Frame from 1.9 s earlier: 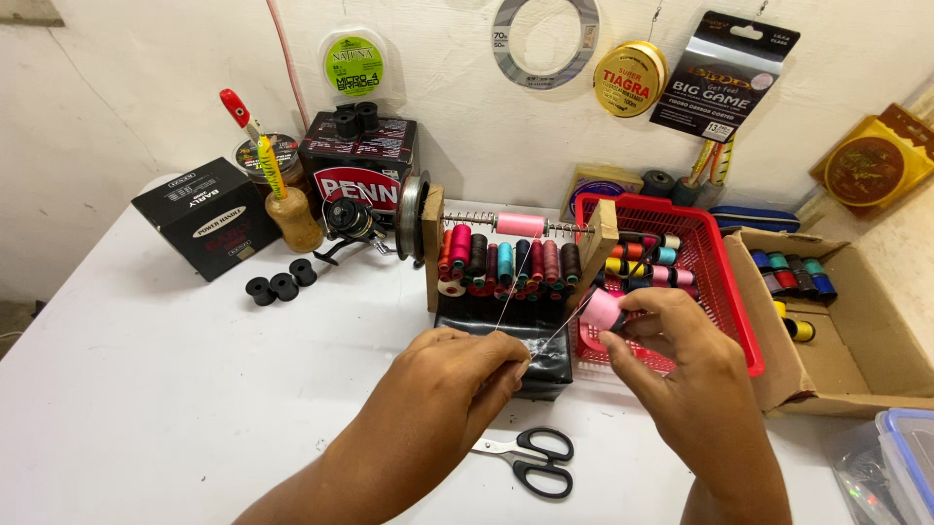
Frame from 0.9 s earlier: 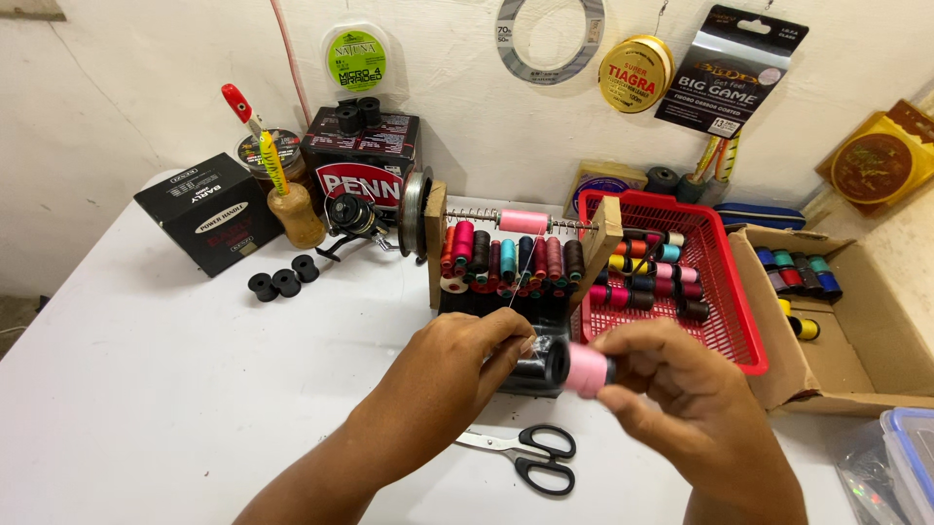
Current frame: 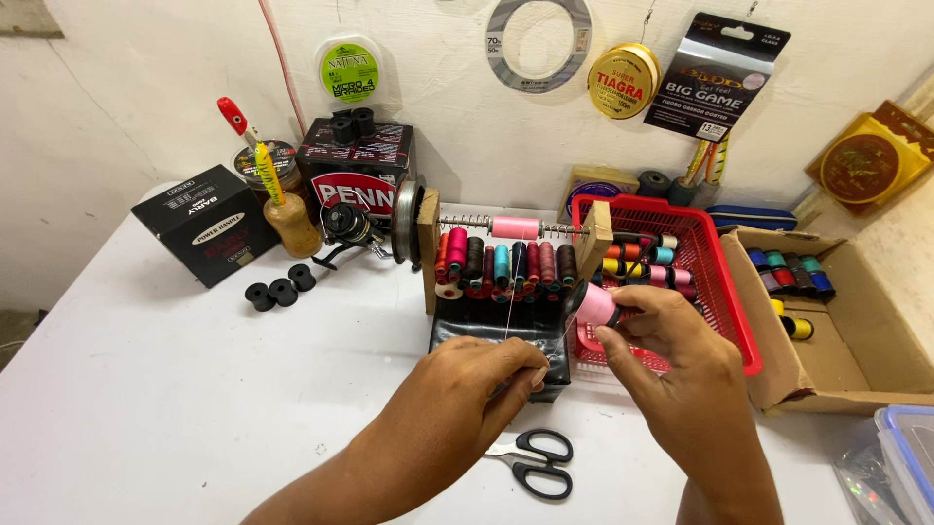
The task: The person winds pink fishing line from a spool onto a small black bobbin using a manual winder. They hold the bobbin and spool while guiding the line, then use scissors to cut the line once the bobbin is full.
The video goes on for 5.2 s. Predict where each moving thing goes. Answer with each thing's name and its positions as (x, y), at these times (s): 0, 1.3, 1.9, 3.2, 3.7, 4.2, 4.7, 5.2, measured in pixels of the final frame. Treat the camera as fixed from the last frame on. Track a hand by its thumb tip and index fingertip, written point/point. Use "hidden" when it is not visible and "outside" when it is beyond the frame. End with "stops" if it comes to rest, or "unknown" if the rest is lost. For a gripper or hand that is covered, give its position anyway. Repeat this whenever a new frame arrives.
small black bobbin with pink line: (593, 305) (549, 362) (572, 313) (573, 319) (554, 367) (544, 342) (557, 325) (559, 323)
left hand: (538, 379)/(539, 373) (530, 354)/(531, 352) (547, 366)/(550, 364) (549, 361)/(557, 355) (528, 349)/(555, 336) (519, 348)/(517, 354) (536, 358)/(534, 361) (538, 359)/(537, 362)
right hand: (603, 336)/(612, 303) (552, 386)/(552, 369) (585, 339)/(583, 305) (593, 334)/(585, 315) (580, 380)/(561, 355) (543, 364)/(560, 356) (567, 343)/(570, 324) (567, 342)/(569, 324)

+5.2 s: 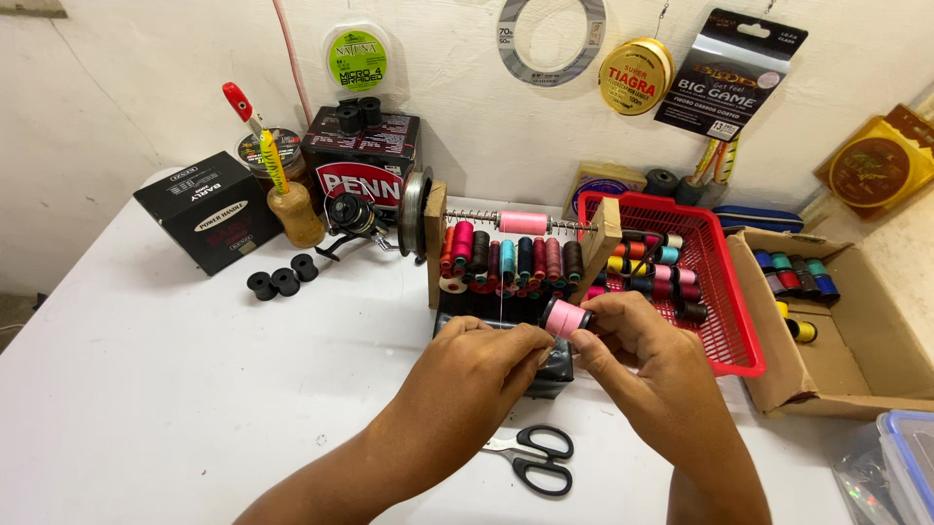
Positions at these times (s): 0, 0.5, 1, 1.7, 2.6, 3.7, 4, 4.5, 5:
small black bobbin with pink line: (566, 319) (576, 317) (572, 347) (561, 327) (572, 314) (579, 362) (545, 401) (569, 327) (577, 322)
left hand: (545, 355)/(543, 358) (546, 359)/(552, 354) (538, 354)/(547, 358) (542, 361)/(540, 357) (547, 364)/(555, 357) (543, 366)/(544, 371) (535, 338)/(544, 323) (552, 363)/(556, 361) (555, 362)/(563, 355)
right hand: (574, 339)/(576, 321) (591, 332)/(587, 316) (599, 360)/(583, 338) (567, 354)/(575, 331) (581, 335)/(584, 321) (606, 375)/(587, 347) (561, 423)/(559, 399) (576, 353)/(582, 329) (588, 345)/(590, 328)

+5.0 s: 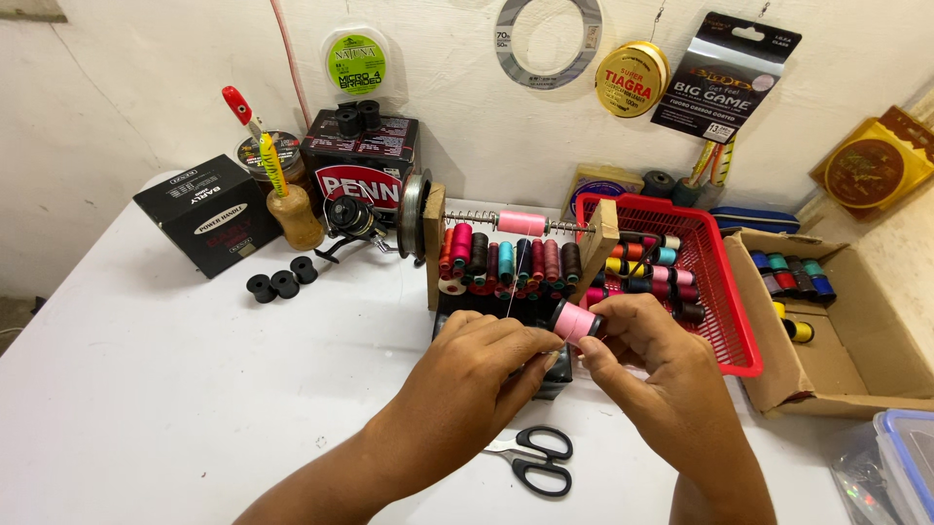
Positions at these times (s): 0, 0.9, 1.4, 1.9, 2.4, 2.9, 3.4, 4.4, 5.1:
small black bobbin with pink line: (575, 322) (587, 316) (601, 312) (623, 310) (624, 301) (592, 309) (572, 337) (527, 381) (519, 391)
left hand: (553, 362)/(561, 355) (552, 359)/(558, 363) (556, 367)/(566, 369) (563, 368)/(572, 363) (561, 366)/(570, 348) (561, 401)/(554, 393) (520, 396)/(537, 417) (497, 381)/(523, 353) (492, 377)/(515, 361)
right hand: (586, 344)/(588, 328) (588, 344)/(587, 305) (601, 336)/(603, 303) (625, 331)/(638, 301) (635, 315)/(643, 285) (603, 322)/(605, 298) (582, 345)/(583, 327) (526, 384)/(522, 369) (526, 400)/(525, 378)

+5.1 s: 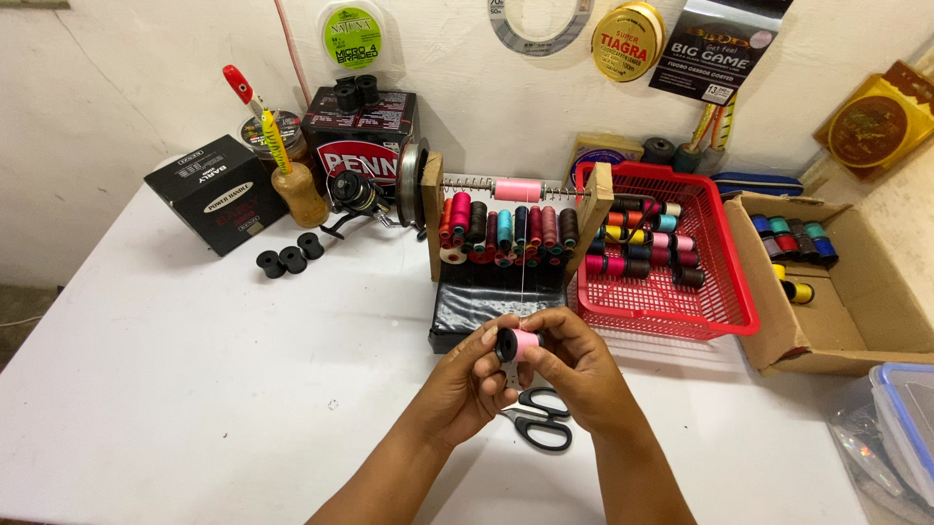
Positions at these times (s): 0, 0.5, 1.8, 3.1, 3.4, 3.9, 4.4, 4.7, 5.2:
small black bobbin with pink line: (518, 346) (508, 356) (492, 382) (482, 363) (486, 363) (492, 414) (455, 422) (444, 420) (446, 429)
black-handled scissors: (520, 413) (520, 413) (520, 413) (520, 413) (520, 413) (520, 413) (520, 415) (537, 437) (544, 455)
left hand: (492, 334)/(515, 320) (502, 337)/(514, 350) (479, 396)/(482, 361) (475, 357)/(471, 367) (478, 358)/(478, 364) (480, 409)/(485, 405) (439, 419)/(450, 408) (427, 420)/(440, 402) (428, 427)/(440, 410)
right hand: (524, 352)/(523, 332) (521, 364)/(516, 334) (491, 311)/(481, 297) (507, 253)/(552, 298) (510, 247)/(554, 291) (582, 333)/(578, 339) (554, 448)/(530, 408) (580, 456)/(550, 436) outside/(537, 487)

